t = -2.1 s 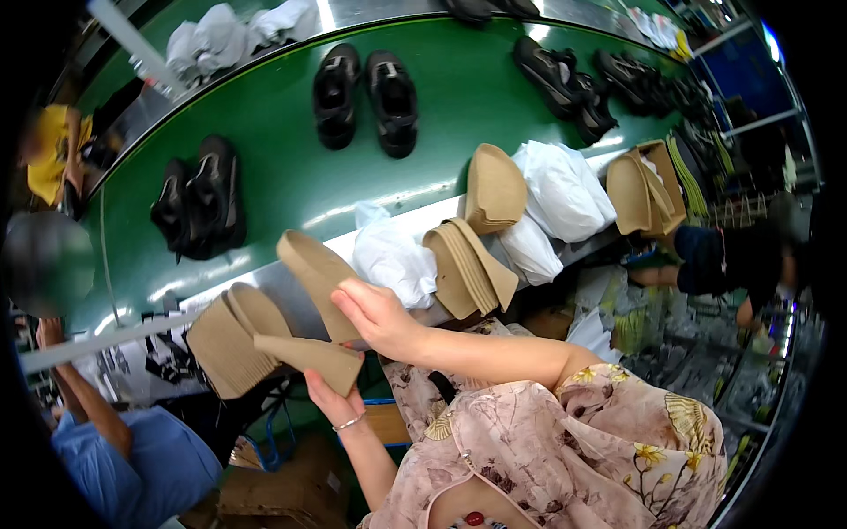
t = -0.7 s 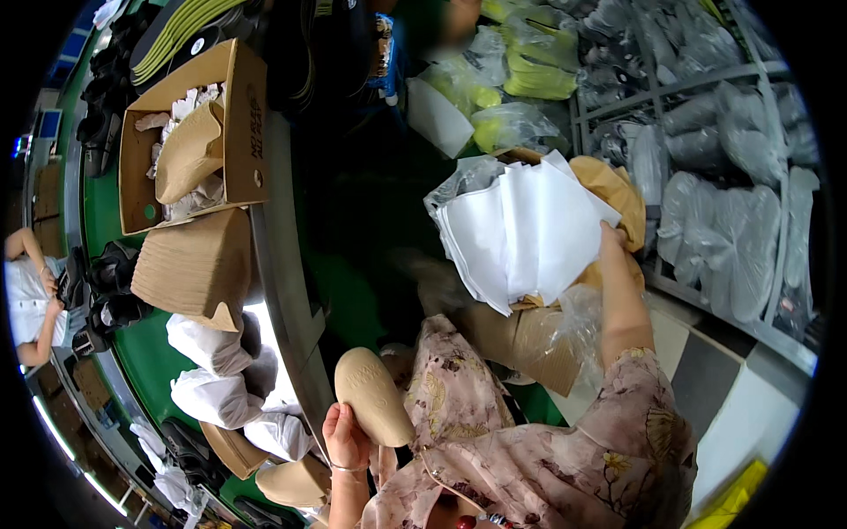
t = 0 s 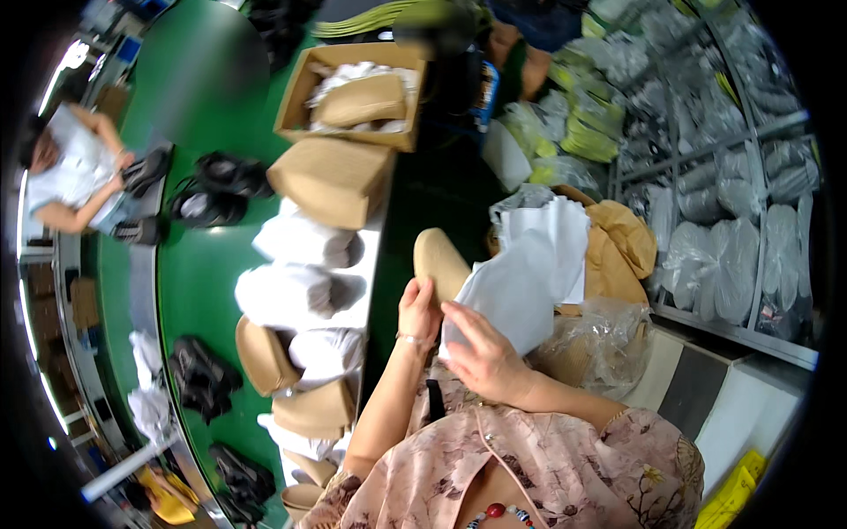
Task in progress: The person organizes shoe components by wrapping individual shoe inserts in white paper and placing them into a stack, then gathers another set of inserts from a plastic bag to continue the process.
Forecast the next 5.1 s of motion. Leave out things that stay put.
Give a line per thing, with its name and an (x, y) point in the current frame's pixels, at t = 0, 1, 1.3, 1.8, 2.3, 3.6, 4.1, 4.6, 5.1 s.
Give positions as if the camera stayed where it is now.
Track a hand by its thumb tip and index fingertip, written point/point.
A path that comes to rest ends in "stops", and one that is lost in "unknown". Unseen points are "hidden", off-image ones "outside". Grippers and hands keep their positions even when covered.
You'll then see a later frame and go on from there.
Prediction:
tan cardboard shoe insert: (442, 266) (212, 429) (195, 420) (227, 371) (239, 319) hidden hidden hidden hidden
white wrapping paper sheet: (506, 299) (236, 479) (203, 515) (203, 462) (223, 331) (235, 267) (219, 310) (158, 295) (184, 323)
left hand: (428, 277)/(433, 281) (237, 440)/(220, 432) (205, 433)/(192, 418) (231, 382)/(203, 358) (231, 302)/(217, 295) (242, 276)/(243, 245) (201, 351)/(210, 295) (177, 355)/(179, 355) (173, 322)/(178, 314)
right hand: (451, 356)/(457, 348) (170, 462)/(168, 454) (129, 492)/(154, 476) (147, 438)/(158, 421) (136, 334)/(142, 320) (214, 279)/(201, 234) (234, 329)/(198, 246) (159, 301)/(118, 246) (162, 319)/(158, 285)

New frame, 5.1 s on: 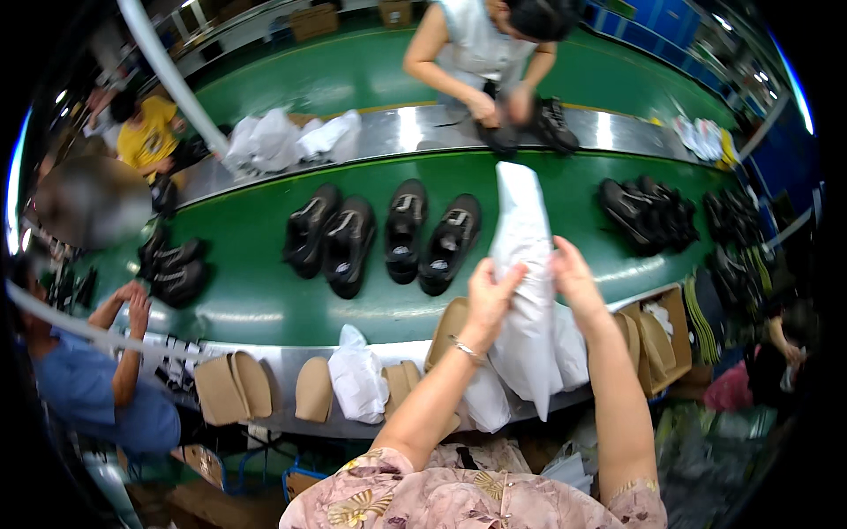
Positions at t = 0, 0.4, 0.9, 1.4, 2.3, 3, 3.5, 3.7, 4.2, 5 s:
white wrapping paper sheet: (524, 280) (569, 289) (577, 266) (559, 250) (582, 266) (653, 251) (626, 220) (618, 221) hidden hidden
left hand: (528, 269)/(520, 262) (566, 263)/(558, 246) (569, 248)/(574, 247) (539, 237)/(565, 232) (593, 268)/(590, 264) (635, 216)/(634, 231) (619, 209)/(613, 205) (615, 208)/(610, 207) (620, 210)/(613, 204) (361, 402)/(334, 404)
right hand: (544, 266)/(548, 238) (596, 249)/(572, 246) (596, 310)/(589, 267) (592, 282)/(590, 272) (626, 301)/(635, 283) (662, 261)/(678, 248) (630, 229)/(637, 215) (624, 230)/(627, 215) (612, 223)/(609, 214) (540, 375)/(536, 375)

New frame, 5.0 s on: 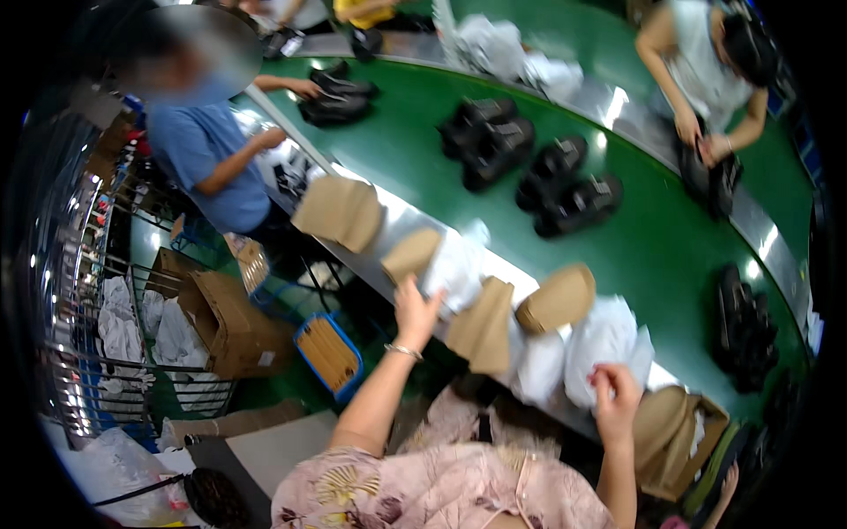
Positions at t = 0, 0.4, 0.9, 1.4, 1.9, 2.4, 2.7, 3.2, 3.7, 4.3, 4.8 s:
large paper-wrapped shoe insert: (457, 267) (457, 244) (496, 268) (516, 285) (505, 283) (477, 275) (476, 273) (483, 269) (518, 280) (552, 278) (679, 309)
left hand: (444, 291)/(420, 277) (453, 289)/(422, 268) (454, 254)/(496, 254) (474, 268)/(527, 271) (450, 258)/(491, 261) (432, 263)/(485, 259) (430, 263)/(488, 262) (459, 259)/(512, 262) (495, 257)/(535, 264) (552, 294)/(582, 279) (683, 354)/(689, 331)
right hand: (606, 375)/(603, 373) (533, 340)/(537, 331) (540, 274)/(517, 266) (569, 268)/(540, 260) (540, 289)/(537, 283) (521, 290)/(499, 281) (518, 295)/(493, 281) (521, 292)/(505, 290) (555, 312)/(572, 301) (590, 336)/(580, 306) (643, 370)/(695, 362)

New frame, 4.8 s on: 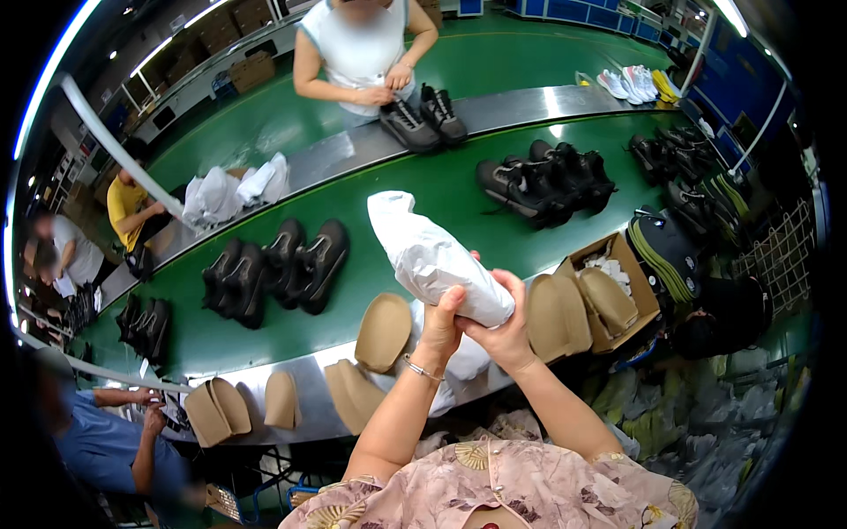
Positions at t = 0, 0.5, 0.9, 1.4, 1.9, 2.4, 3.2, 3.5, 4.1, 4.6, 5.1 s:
large paper-wrapped shoe insert: (437, 262) (573, 209) (580, 193) (546, 181) hidden hidden hidden hidden hidden hidden (526, 184)
small paper-wrapped shoe insert: (441, 394) (441, 394) (441, 394) (441, 394) (441, 394) (441, 394) (420, 383) (431, 375) (407, 395) (534, 290) (589, 197)
left hand: (460, 289)/(468, 260) (531, 185)/(534, 193) (544, 179)/(547, 193) (534, 179)/(530, 173) (543, 182)/(536, 180) (536, 173)/(534, 173) (424, 394)/(405, 390) (430, 391)/(427, 393) (397, 390)/(400, 379) (532, 267)/(526, 271) (574, 176)/(568, 158)
right hand: (456, 325)/(494, 272) (576, 249)/(591, 219) (579, 207)/(585, 207) (544, 198)/(549, 184) (540, 202)/(541, 201) (535, 197)/(535, 192) (519, 267)/(506, 259) (445, 412)/(447, 382) (428, 430)/(437, 387) (552, 306)/(571, 289) (601, 197)/(612, 186)

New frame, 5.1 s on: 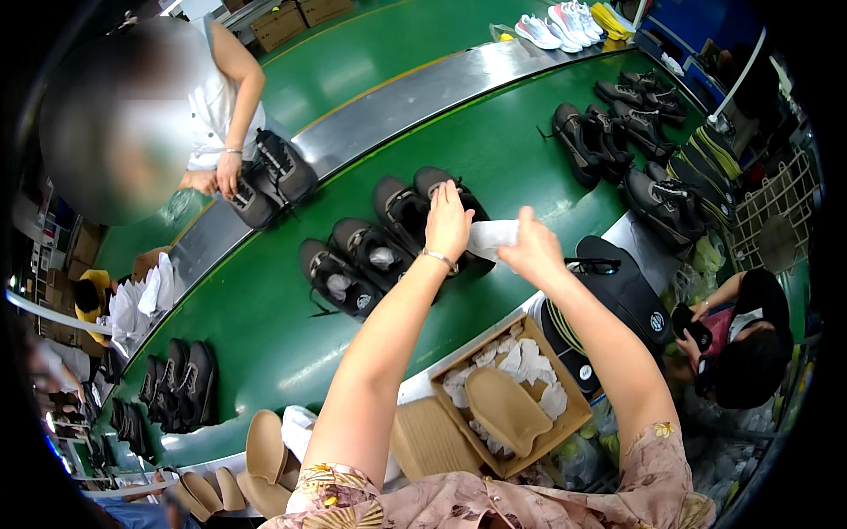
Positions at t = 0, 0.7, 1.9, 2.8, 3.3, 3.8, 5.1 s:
tan cardboard shoe insert: (229, 489) (229, 489) (229, 489) (265, 501) (268, 498) (366, 496) (391, 526)
blue-framed stool with wooden seat: outside outside outside outside outside (335, 528) hidden
left hand: (463, 212)/(449, 187) (451, 200)/(447, 194) (228, 478)/(217, 468) outside/(249, 528) outside/(327, 525) (365, 520)/(360, 512) (334, 523)/(343, 516)
right hand: (505, 246)/(524, 223) (458, 226)/(463, 215) (323, 469)/(315, 454) (253, 514)/(251, 499) (309, 476)/(313, 460) (339, 469)/(343, 451) outside

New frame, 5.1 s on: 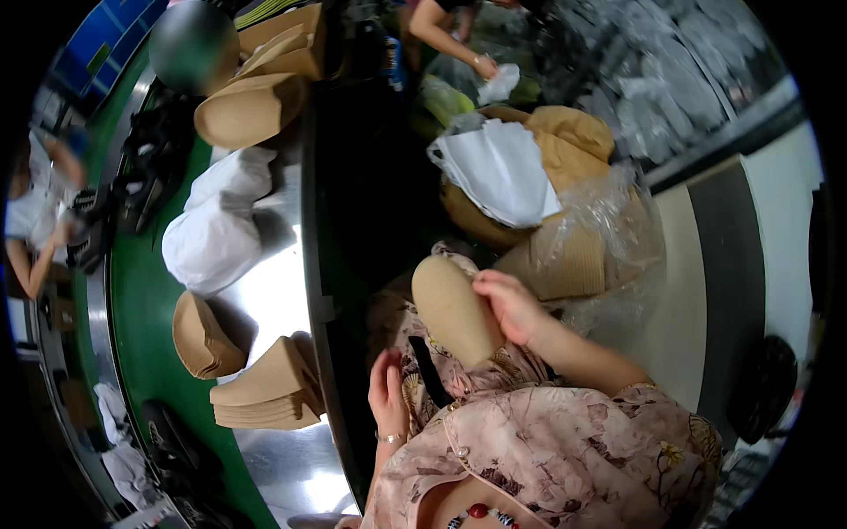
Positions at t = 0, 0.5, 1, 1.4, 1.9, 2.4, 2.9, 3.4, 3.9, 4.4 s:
tan cardboard shoe insert: (455, 309) (439, 275) (440, 248) (442, 235) (417, 321) (392, 265) (342, 270) hidden hidden hidden
white wrapping paper sheet: (510, 169) (510, 169) (515, 160) (473, 198) (425, 247) (409, 243) (415, 278) (416, 271) (406, 297) (404, 300)
left hand: (392, 370)/(388, 352) (402, 282)/(407, 279) (418, 256)/(419, 254) (417, 235)/(430, 234) (376, 276)/(385, 272) (389, 288)/(393, 274) (374, 287)/(372, 273) (362, 300)/(367, 276) (372, 294)/(348, 269) (352, 299)/(353, 284)
right hand: (477, 285)/(471, 281) (523, 183)/(528, 178) (515, 163)/(520, 156) (494, 235)/(502, 235) (466, 301)/(473, 297) (416, 312)/(408, 273) (412, 282)/(404, 245) (408, 298)/(398, 235) (420, 318)/(407, 245) (421, 318)/(415, 254)

